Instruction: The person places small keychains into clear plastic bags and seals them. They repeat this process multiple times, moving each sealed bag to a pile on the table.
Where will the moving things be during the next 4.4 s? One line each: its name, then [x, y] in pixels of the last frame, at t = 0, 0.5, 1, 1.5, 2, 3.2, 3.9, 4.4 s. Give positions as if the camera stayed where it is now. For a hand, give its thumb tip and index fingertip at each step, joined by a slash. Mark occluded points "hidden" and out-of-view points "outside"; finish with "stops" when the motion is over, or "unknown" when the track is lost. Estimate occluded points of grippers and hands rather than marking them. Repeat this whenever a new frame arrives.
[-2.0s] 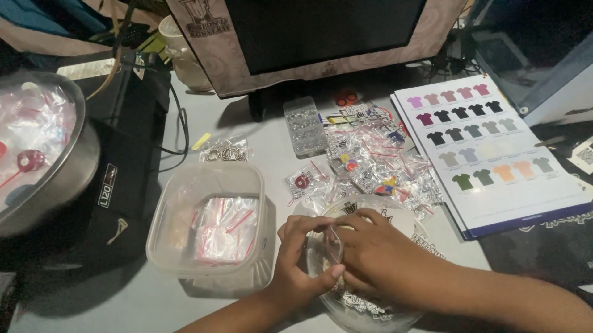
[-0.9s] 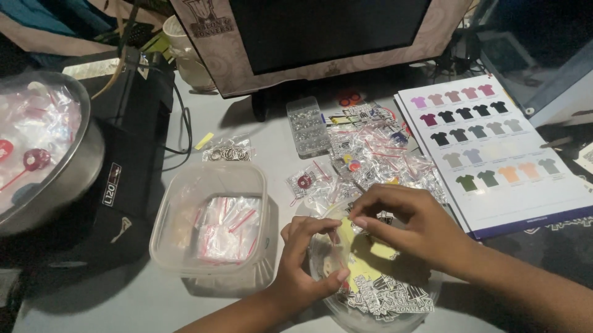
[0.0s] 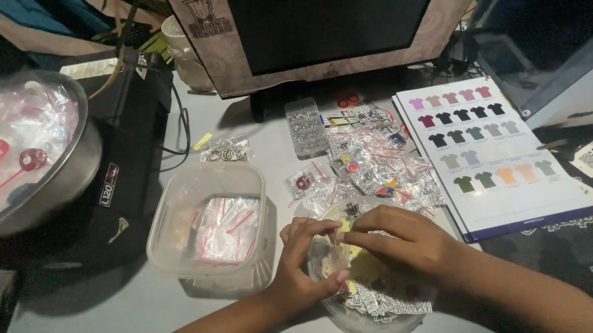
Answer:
left hand: [347, 273]/[339, 227] [346, 272]/[338, 228] [349, 276]/[340, 231] [360, 275]/[346, 233] [344, 265]/[332, 220] stops
right hand: [362, 261]/[343, 238] [361, 251]/[362, 226] [355, 258]/[344, 241] [353, 273]/[326, 265] [338, 280]/[327, 263] [349, 241]/[335, 227] [358, 243]/[351, 232] [362, 248]/[354, 241]

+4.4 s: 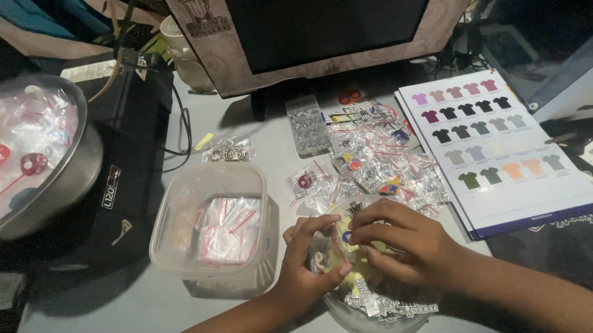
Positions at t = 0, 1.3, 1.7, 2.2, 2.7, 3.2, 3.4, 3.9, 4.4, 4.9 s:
orange charm: hidden hidden hidden hidden hidden hidden hidden [356, 211] [349, 228] [347, 232]
right hand: [362, 248]/[354, 240] [339, 284]/[334, 260] [334, 275]/[345, 266] [333, 276]/[330, 265] [334, 280]/[344, 277] [330, 285]/[317, 268] [343, 288]/[329, 283] [364, 208]/[356, 205] [366, 230]/[354, 228] [360, 241]/[351, 237]

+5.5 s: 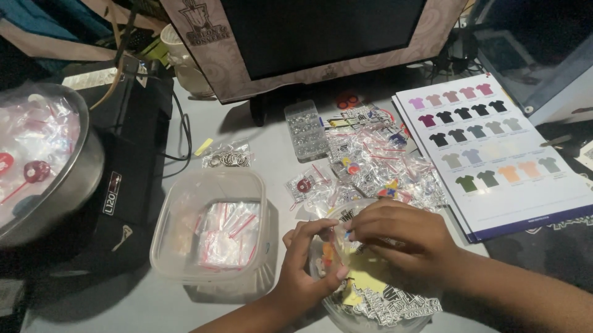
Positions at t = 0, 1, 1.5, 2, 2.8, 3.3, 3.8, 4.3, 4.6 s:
light blue charm: [348, 236] [332, 254] [330, 250] [329, 251] [333, 250] [322, 266] [318, 268] stops
red X-shaped charm: hidden hidden hidden hidden hidden [357, 241] [342, 245] [327, 262] [326, 263]
dark blue charm: hidden hidden hidden hidden [357, 231] [355, 238] [353, 247] [351, 256] [339, 260]
left hand: [344, 271]/[335, 226] [334, 271]/[325, 217] [336, 271]/[328, 226] [336, 272]/[327, 231] [342, 272]/[336, 225] [350, 274]/[338, 229] [351, 272]/[337, 232] [347, 271]/[332, 232] [346, 270]/[329, 231]
right hand: [360, 242]/[353, 237] [349, 253]/[337, 243] [337, 253]/[340, 246] [341, 256]/[334, 250] [356, 224]/[349, 224] [357, 235]/[355, 231] [349, 250]/[350, 242] [355, 252]/[352, 236] [360, 250]/[351, 234]

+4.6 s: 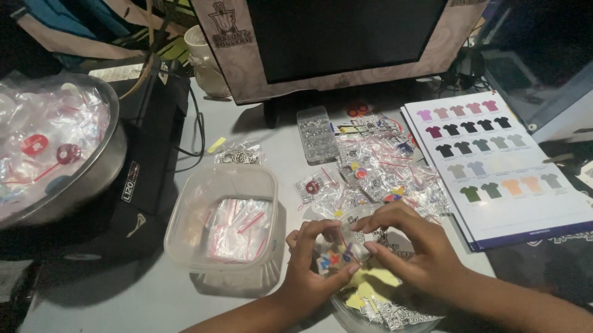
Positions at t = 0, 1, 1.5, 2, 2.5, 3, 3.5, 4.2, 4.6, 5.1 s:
red X-shaped charm: [335, 259] [339, 257] [335, 268] [331, 268] [326, 268] stops
left hand: [353, 266]/[338, 228] [352, 263]/[331, 212] [364, 268]/[349, 231] [350, 268]/[344, 222] [350, 266]/[347, 222] [350, 268]/[348, 225] [350, 266]/[349, 224] [351, 270]/[347, 226] [348, 269]/[346, 227] [361, 270]/[352, 225]
right hand: [370, 246]/[361, 231] [361, 254]/[365, 245] [365, 264]/[362, 252] [358, 255]/[348, 243] [352, 269]/[353, 263] [354, 264]/[353, 251] [355, 263]/[356, 259] [350, 276]/[337, 258] [348, 252]/[356, 258] [371, 228]/[370, 222]

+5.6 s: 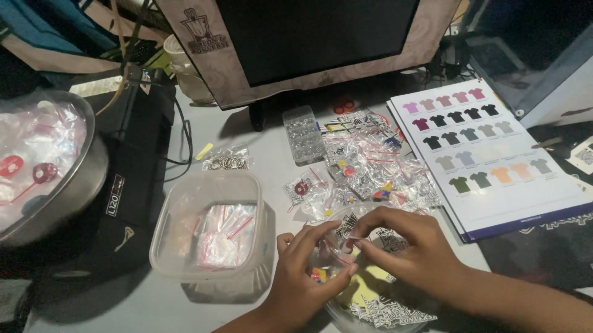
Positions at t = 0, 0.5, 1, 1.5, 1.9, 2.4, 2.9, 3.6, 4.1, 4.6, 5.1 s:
small clear zip bag: [331, 259] [331, 261] [331, 262] [330, 258] [316, 263] [324, 223] [345, 202] [388, 163] [383, 179] stops
lilac charm: [350, 243] [345, 251] [341, 253] [337, 251] hidden hidden hidden hidden hidden hidden hidden
left hand: [353, 270]/[341, 225] [354, 272]/[342, 225] [355, 271]/[345, 231] [351, 266]/[337, 229] [346, 271]/[332, 227] [329, 243]/[322, 223] [328, 249]/[312, 207] [322, 253]/[317, 227] [315, 277]/[322, 276] [226, 255]/[228, 234] [209, 235]/[216, 223]
right hand: [359, 241]/[358, 236] [353, 252]/[349, 248] [347, 255]/[352, 253] [347, 262]/[339, 246] [338, 269]/[327, 264] [345, 214]/[344, 210] [363, 210]/[358, 209] [394, 147]/[388, 140] [404, 140]/[412, 119] [403, 153]/[409, 137] [403, 154]/[407, 144]

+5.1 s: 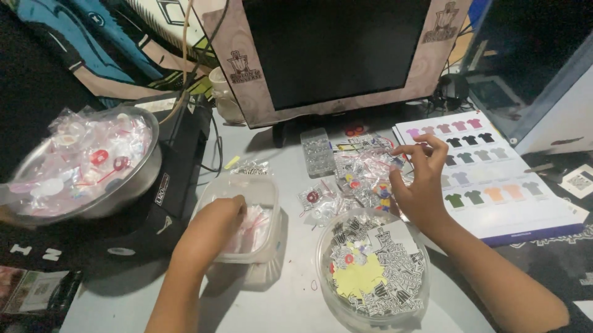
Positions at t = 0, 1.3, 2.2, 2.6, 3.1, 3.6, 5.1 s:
square translucent plastic tub: [239, 222] [235, 226] [232, 274] [232, 269] [238, 257] [248, 242] [248, 231]
left hand: [236, 227]/[242, 219] [245, 277]/[252, 270] [264, 310]/[265, 287] [287, 310]/[261, 281] [227, 289]/[236, 257] [221, 265]/[214, 238] [240, 247]/[210, 243]
right hand: [394, 167]/[396, 159] [386, 172]/[387, 163] [393, 168]/[393, 162] [391, 170]/[391, 164] [391, 169]/[392, 164] [389, 173]/[388, 167] [384, 178]/[387, 171]

